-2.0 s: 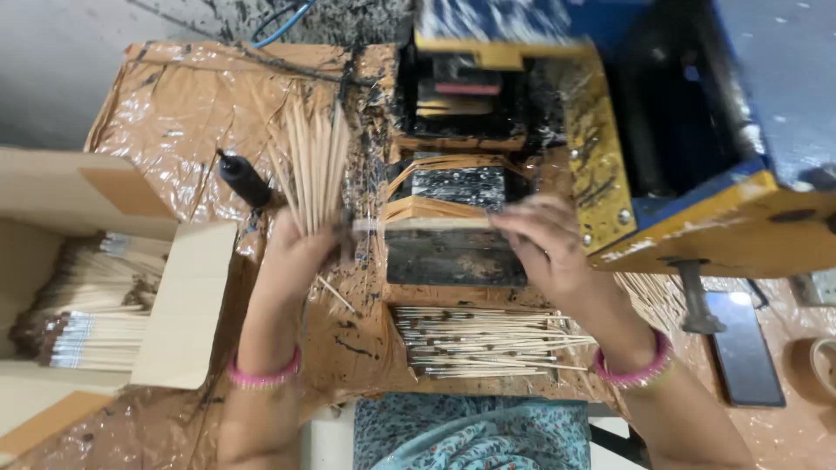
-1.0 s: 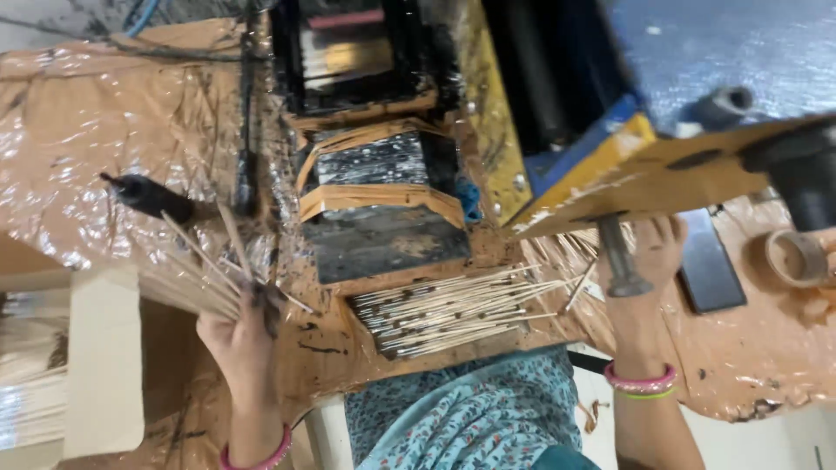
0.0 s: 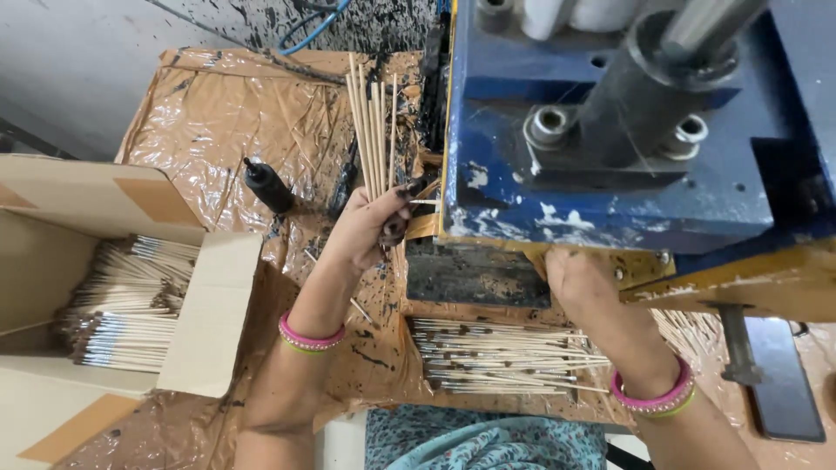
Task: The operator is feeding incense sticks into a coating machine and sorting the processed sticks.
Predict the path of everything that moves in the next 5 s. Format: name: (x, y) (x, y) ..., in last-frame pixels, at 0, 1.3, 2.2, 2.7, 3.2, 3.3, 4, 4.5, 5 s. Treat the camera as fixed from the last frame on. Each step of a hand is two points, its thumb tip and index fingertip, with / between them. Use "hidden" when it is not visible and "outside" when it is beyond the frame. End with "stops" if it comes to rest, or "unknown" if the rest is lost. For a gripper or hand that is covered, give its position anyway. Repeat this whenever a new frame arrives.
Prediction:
small bundle of wooden sticks: (374, 141) (355, 133) (439, 330) (332, 131) (347, 168) (349, 176) (358, 240) (356, 137) (304, 248)
thin wooden stick: hidden hidden hidden (448, 197) (487, 226) (496, 233) hidden hidden hidden
thin wooden stick: hidden hidden hidden hidden hidden hidden (467, 277) (423, 191) hidden
left hand: (402, 189)/(398, 211) (399, 185)/(400, 197) (417, 344)/(424, 345) (374, 193)/(382, 208) (380, 204)/(389, 225) (373, 258)/(381, 243) (375, 273)/(381, 285) (399, 181)/(399, 203) (337, 279)/(331, 254)
right hand: (554, 259)/(555, 267) (549, 226)/(531, 209) (558, 351)/(557, 327) (524, 216)/(503, 196) (575, 233)/(567, 200) (604, 256)/(614, 233) (522, 278)/(521, 263) (548, 228)/(549, 216) (687, 322)/(709, 315)

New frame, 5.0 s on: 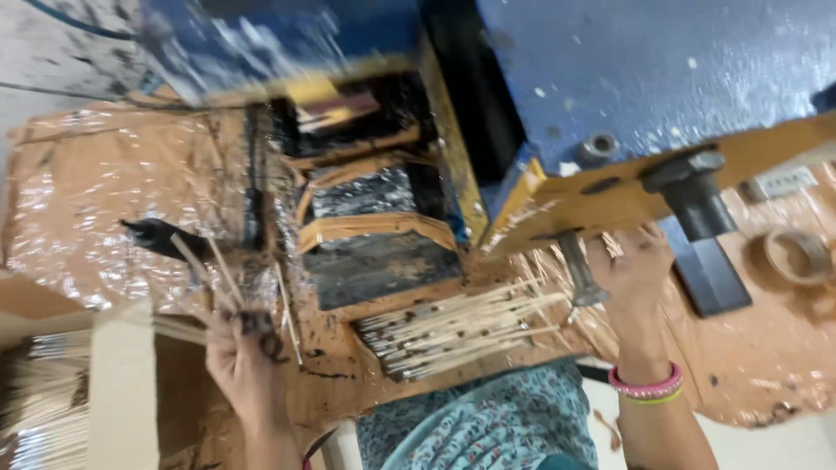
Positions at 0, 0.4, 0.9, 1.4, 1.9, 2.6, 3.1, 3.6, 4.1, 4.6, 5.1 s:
small bundle of wooden sticks: (202, 300) (375, 295) (213, 169) (294, 237) (370, 301) (198, 170) (208, 308) (229, 216) (218, 158) (185, 307) (243, 245)
thin wooden stick: hidden (418, 287) (297, 197) hidden hidden hidden hidden hidden hidden hidden hidden
thin wooden stick: hidden hidden hidden hidden (411, 292) (297, 198) hidden hidden hidden hidden hidden
thin wooden stick: hidden hidden hidden hidden hidden hidden hidden (339, 247) (295, 199) hidden hidden
left hand: (251, 317)/(237, 294) (344, 343)/(353, 337) (270, 195)/(280, 217) (312, 324)/(315, 305) (347, 336)/(353, 327) (256, 200)/(273, 218) (242, 323)/(245, 321) (251, 257)/(268, 269) (265, 196)/(270, 217) (215, 325)/(209, 312) (252, 287)/(270, 301)
right hand: (587, 237)/(601, 225) (457, 285)/(445, 272) (428, 194)/(404, 176) (537, 217)/(541, 204) (443, 297)/(427, 285) (425, 202)/(425, 192) (577, 232)/(585, 203) (419, 234)/(402, 228) (429, 194)/(434, 198) (586, 224)/(592, 225) (413, 249)/(399, 237)

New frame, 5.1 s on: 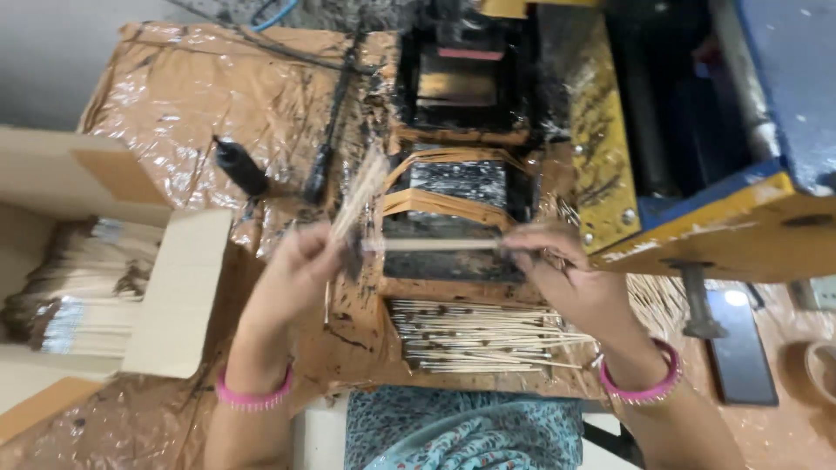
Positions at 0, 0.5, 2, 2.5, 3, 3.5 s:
small bundle of wooden sticks: (357, 198) (360, 112) hidden (391, 258) (379, 88) (358, 72)
thin wooden stick: (436, 244) (412, 172) hidden hidden hidden hidden
thin wooden stick: hidden hidden hidden (447, 294) (463, 160) hidden
left hand: (350, 239)/(360, 257) (381, 160)/(384, 179) (334, 280)/(340, 269) (362, 297)/(352, 312) (386, 147)/(390, 165) (392, 169)/(399, 166)
right hand: (519, 256)/(514, 240) (538, 216)/(532, 212) (511, 315)/(501, 292) (520, 295)/(518, 282) (526, 179)/(514, 160) (543, 217)/(543, 204)

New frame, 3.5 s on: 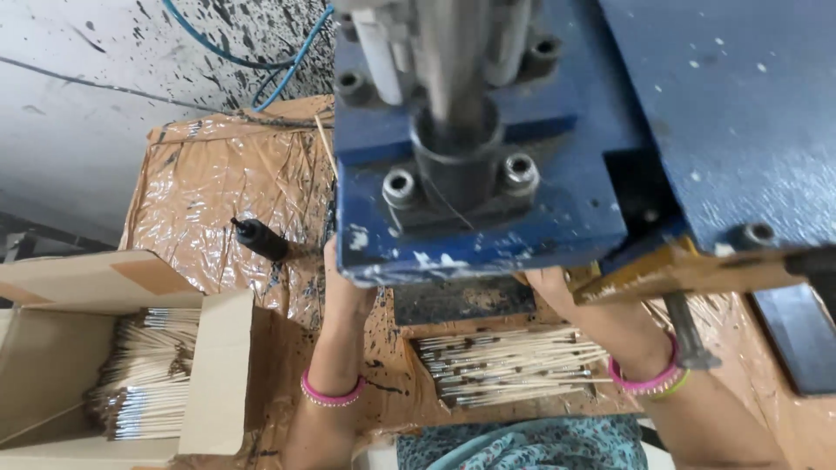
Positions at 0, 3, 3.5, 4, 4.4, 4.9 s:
large bundle of wooden sticks: hidden hidden (162, 347) (27, 374) (309, 377) (369, 419)
left hand: (375, 230)/(382, 226) (211, 396)/(201, 379) (146, 376)/(151, 353) (59, 371)/(54, 367) (329, 382)/(318, 374) (393, 407)/(404, 392)

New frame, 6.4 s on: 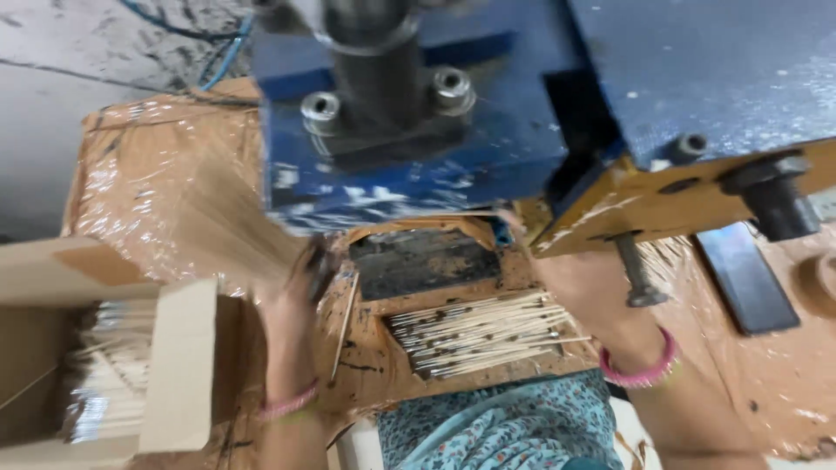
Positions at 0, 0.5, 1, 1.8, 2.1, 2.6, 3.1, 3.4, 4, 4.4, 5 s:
large bundle of wooden sticks: (235, 228) (389, 292) (238, 155) (231, 320) (352, 288) (253, 145) (239, 212) (209, 359) (239, 156) (251, 162) (311, 351)
thin wooden stick: hidden (480, 293) (383, 187) hidden hidden hidden hidden hidden hidden hidden hidden
thin wooden stick: hidden hidden hidden hidden (446, 299) (398, 181) (423, 209) hidden hidden hidden hidden
left hand: (306, 259)/(295, 241) (399, 339)/(398, 314) (309, 203)/(305, 188) (309, 318)/(309, 309) (369, 351)/(374, 306) (324, 195)/(322, 178) (313, 242)/(304, 226) (304, 332)/(297, 317) (314, 205)/(309, 188) (318, 212)/(313, 194) (347, 308)/(376, 322)
right hand: (537, 227)/(531, 206) (518, 291)/(510, 272) (457, 207)/(435, 172) (618, 263)/(621, 246) (497, 290)/(484, 274) (478, 197)/(465, 182) (532, 226)/(527, 205) (596, 261)/(599, 243) (451, 200)/(429, 187) (468, 207)/(465, 184) (572, 282)/(566, 276)

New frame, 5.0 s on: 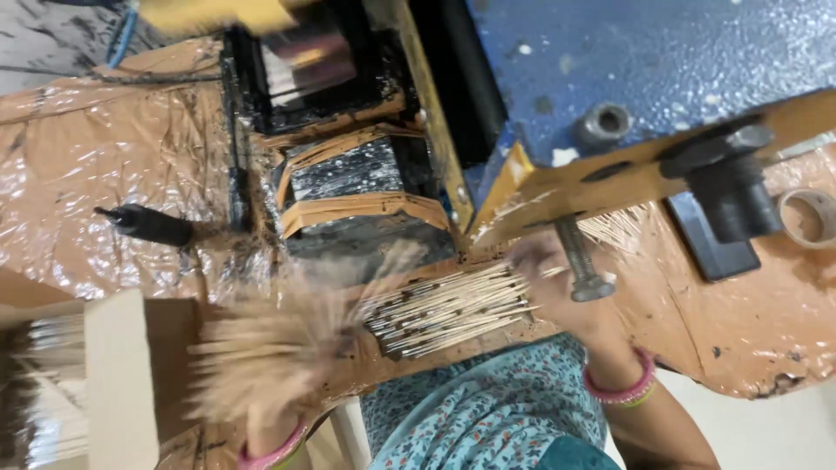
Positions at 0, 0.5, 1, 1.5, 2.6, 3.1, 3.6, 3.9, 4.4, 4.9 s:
large bundle of wooden sticks: (274, 352) (127, 153) (165, 152) (245, 360) (168, 162) (360, 310) (154, 141) (173, 154) (102, 316) (186, 218)
thin wooden stick: hidden hidden hidden hidden hidden (424, 289) (330, 165) (286, 188) hidden hidden
left hand: (307, 303)/(342, 311) (224, 206)/(218, 183) (256, 204)/(246, 184) (320, 317)/(332, 302) (270, 219)/(252, 185) (348, 355)/(348, 340) (243, 195)/(237, 169) (258, 192)/(255, 177) (216, 281)/(198, 269) (277, 250)/(278, 238)
right hand: (534, 250)/(528, 244) (382, 176)/(356, 168) (421, 174)/(413, 161) (504, 259)/(504, 234) (464, 176)/(465, 164) (471, 261)/(466, 246) (402, 158)/(380, 144) (425, 174)/(419, 169) (566, 190)/(564, 178) (452, 217)/(437, 202)

